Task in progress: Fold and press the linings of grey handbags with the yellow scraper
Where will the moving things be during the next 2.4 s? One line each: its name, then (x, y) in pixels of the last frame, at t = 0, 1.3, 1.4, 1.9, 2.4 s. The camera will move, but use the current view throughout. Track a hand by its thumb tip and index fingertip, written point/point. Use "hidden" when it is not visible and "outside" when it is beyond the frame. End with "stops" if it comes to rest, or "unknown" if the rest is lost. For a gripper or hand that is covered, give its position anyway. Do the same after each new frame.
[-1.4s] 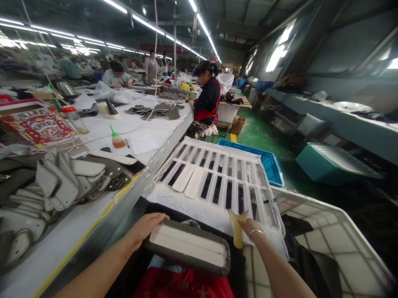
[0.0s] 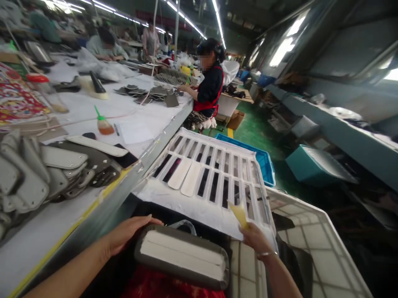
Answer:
grey handbag with white bottom lining: (182, 256) (179, 246) (179, 246) (184, 255) (187, 265)
yellow scraper: (239, 215) (175, 224) (175, 225) (182, 234) (189, 249)
left hand: (153, 214)/(163, 222) (157, 211)/(162, 223) (161, 209)/(167, 219) (176, 238)/(178, 230) (182, 255)/(187, 214)
right hand: (240, 226)/(243, 227) (162, 213)/(173, 215) (162, 213)/(172, 215) (167, 219)/(174, 223) (175, 231)/(180, 234)

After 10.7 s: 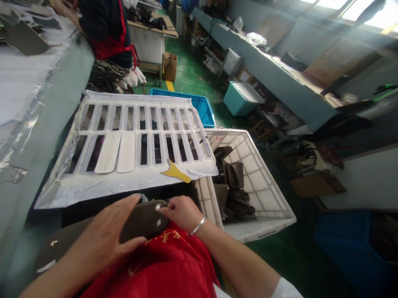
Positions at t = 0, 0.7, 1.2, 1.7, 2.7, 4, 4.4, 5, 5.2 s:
grey studded base panel: (103, 234) (107, 237) (108, 237) (105, 238) (86, 235) (87, 235) (100, 234) (104, 238) (108, 233)
left hand: (136, 236)/(135, 201) (162, 224)/(162, 203) (162, 224)/(162, 205) (158, 237)/(159, 218) (25, 250)/(18, 268) (48, 244)/(62, 228) unknown
right hand: (160, 211)/(170, 217) (165, 212)/(172, 218) (166, 213)/(172, 217) (164, 211)/(174, 212) (46, 279)/(54, 225) (71, 248)/(80, 208) (169, 208)/(173, 215) (163, 215)/(170, 218) (167, 214)/(173, 218)

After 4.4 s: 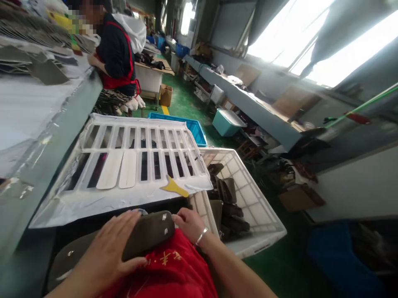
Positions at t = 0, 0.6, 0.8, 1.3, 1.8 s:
grey handbag with white bottom lining: hidden hidden hidden (131, 262) (115, 269)
grey studded base panel: (115, 244) (121, 246) (125, 241) (127, 246) (114, 249)
right hand: (177, 217)/(180, 224) (171, 224)/(177, 227) (174, 223)/(179, 227) (174, 220)/(179, 211) (131, 268)/(127, 224)

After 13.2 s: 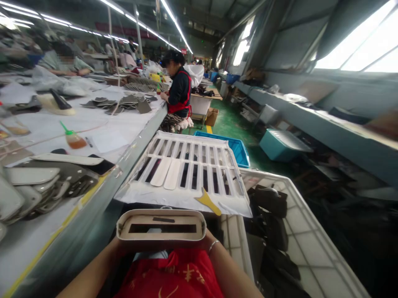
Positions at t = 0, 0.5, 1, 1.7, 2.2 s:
white rounded strip: (160, 171) (160, 171) (160, 171) (161, 166) (158, 159)

